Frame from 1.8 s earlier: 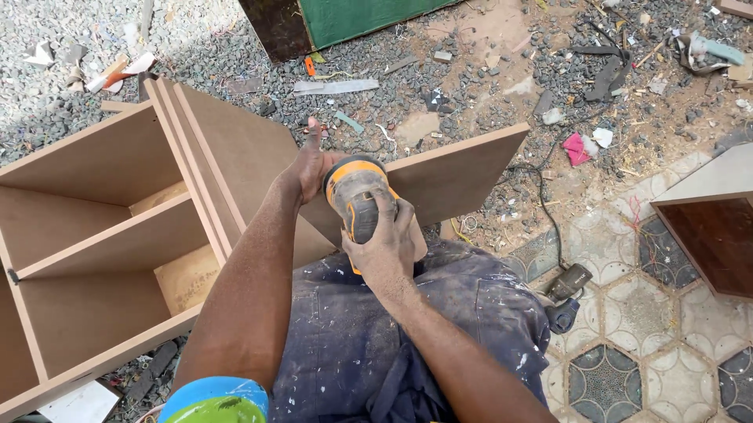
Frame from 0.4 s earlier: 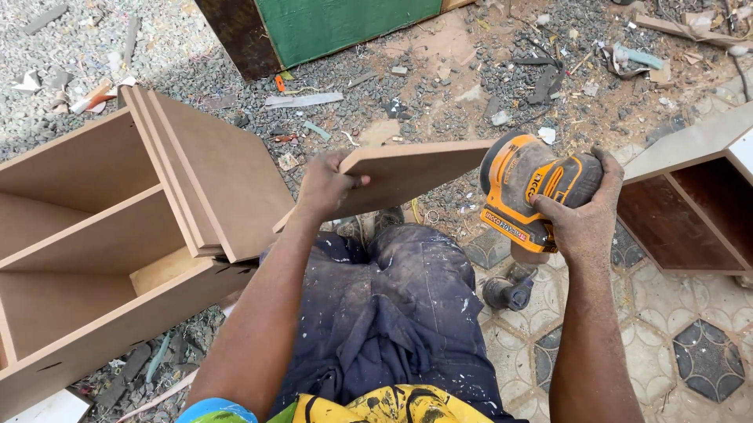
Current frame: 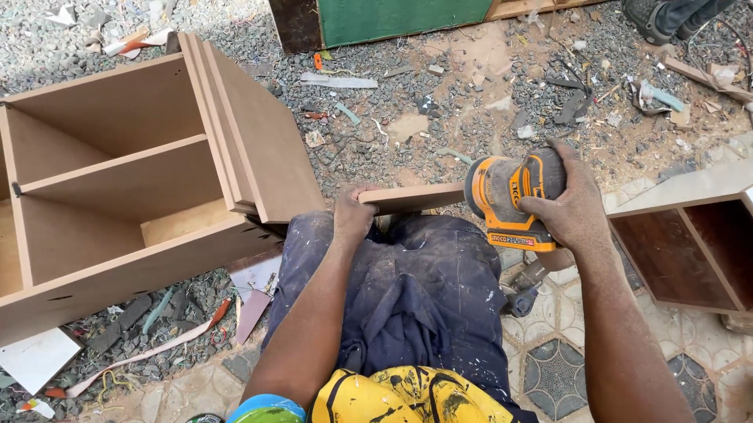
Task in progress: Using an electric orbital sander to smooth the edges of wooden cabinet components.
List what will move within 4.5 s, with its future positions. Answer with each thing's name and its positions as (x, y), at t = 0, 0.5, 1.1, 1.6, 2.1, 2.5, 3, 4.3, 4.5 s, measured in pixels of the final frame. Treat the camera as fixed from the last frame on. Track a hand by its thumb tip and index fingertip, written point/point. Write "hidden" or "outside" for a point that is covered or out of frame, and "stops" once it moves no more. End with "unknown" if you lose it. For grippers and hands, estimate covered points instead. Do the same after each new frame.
orange orbital sander: (515, 197) (407, 198) (486, 180) (373, 193) (536, 200) (554, 202) (394, 198) (541, 152) (558, 142)
brown MDF panel: (424, 197) (436, 194) (417, 197) (461, 199) (422, 203) (431, 209) (434, 204) (424, 156) (430, 162)
left hand: (371, 209)/(380, 193) (364, 209)/(377, 201) (366, 209)/(376, 199) (358, 201)/(365, 194) (355, 211)/(367, 199) (373, 210)/(375, 194) (374, 197)/(365, 187) (387, 136)/(377, 148) (382, 151)/(373, 162)
right hand: (524, 206)/(553, 144) (411, 210)/(421, 137) (493, 186)/(506, 129) (378, 213)/(383, 139) (540, 202)/(568, 153) (550, 196)/(567, 154) (384, 191)/(379, 129) (539, 154)/(585, 128) (560, 144)/(598, 106)

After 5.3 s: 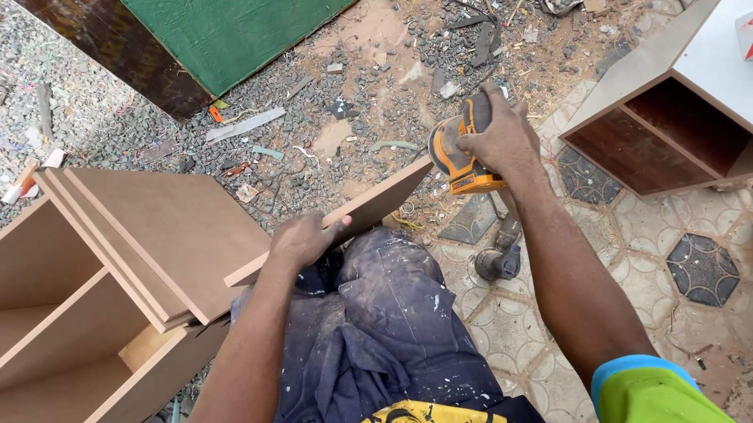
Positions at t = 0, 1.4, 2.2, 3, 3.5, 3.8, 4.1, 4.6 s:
orange orbital sander: (466, 147) (454, 240) (403, 242) (324, 281) (470, 200) (464, 211) (363, 259) (397, 226)
brown MDF panel: (359, 214) (398, 231) (368, 241) (425, 212) (377, 239) (379, 241) (388, 239) (366, 234)
left hand: (336, 222)/(328, 224) (345, 256)/(353, 246) (325, 262)/(338, 251) (321, 265)/(329, 253) (334, 271)/(334, 249) (337, 267)/(336, 247) (268, 260)/(329, 236) (343, 247)/(326, 250)
right hand: (464, 149)/(483, 89) (457, 250)/(476, 176) (407, 247)/(409, 178) (340, 299)/(322, 225) (477, 209)/(480, 148) (473, 222)/(480, 161) (389, 286)/(369, 234) (409, 245)/(406, 176)

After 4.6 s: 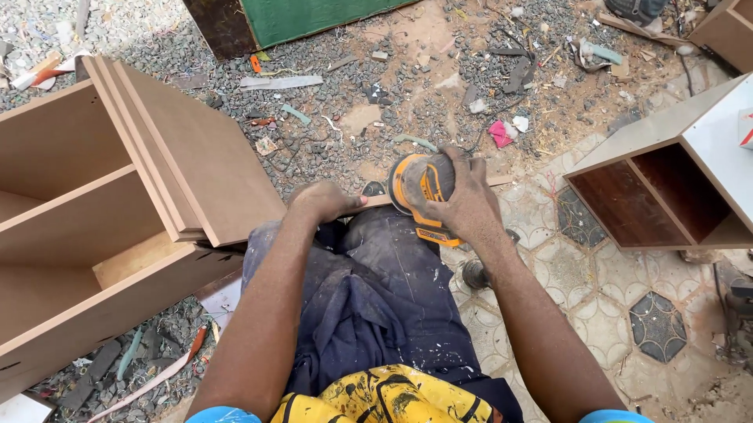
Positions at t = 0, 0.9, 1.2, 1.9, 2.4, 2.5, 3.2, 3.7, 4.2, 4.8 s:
orange orbital sander: (424, 192) (497, 179) (370, 184) (449, 194) (492, 181) (466, 170) (424, 131) (488, 160) (497, 230) (538, 261)
brown MDF panel: (386, 200) (383, 207) (324, 215) (390, 204) (391, 178) (381, 173) (353, 164) (365, 170) (357, 199) (428, 181)
left hand: (364, 204)/(341, 208) (303, 153)/(327, 179) (248, 156)/(311, 174) (386, 190)/(378, 206) (371, 172)/(362, 185) (364, 141)/(358, 171) (334, 113)/(334, 128) (341, 173)/(327, 167) (405, 185)/(403, 182) (367, 203)/(363, 188)
right hand: (431, 210)/(443, 148) (489, 170)/(493, 129) (361, 179)/(345, 127) (450, 209)/(469, 159) (490, 188)/(530, 160) (464, 183)/(501, 153) (424, 138)/(460, 107) (486, 162)/(525, 135) (497, 231)/(541, 201) (531, 268)/(599, 226)

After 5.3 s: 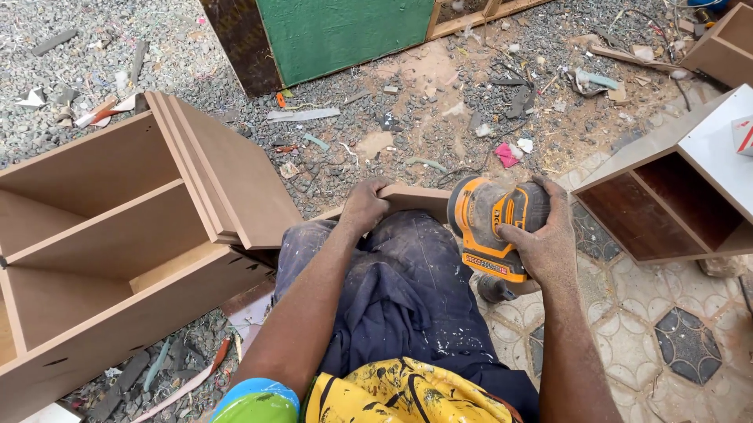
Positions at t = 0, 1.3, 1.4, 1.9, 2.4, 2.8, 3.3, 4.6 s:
orange orbital sander: (494, 223) (384, 204) (386, 198) (500, 164) (407, 175) (402, 181) (516, 177) (452, 215)
brown MDF panel: (418, 202) (456, 188) (455, 190) (406, 199) (365, 212) (365, 212) (414, 203) (398, 188)
left hand: (387, 204)/(396, 190) (361, 219)/(375, 206) (355, 219)/(370, 209) (349, 225)/(365, 205) (327, 192)/(344, 180) (332, 172)/(352, 203) (385, 228)/(360, 228) (375, 186)/(377, 192)
right hand: (496, 226)/(539, 180) (390, 213)/(402, 152) (392, 206)/(406, 148) (497, 155)/(514, 119) (396, 166)/(382, 124) (401, 187)/(412, 130) (515, 166)/(542, 137) (461, 221)/(480, 153)

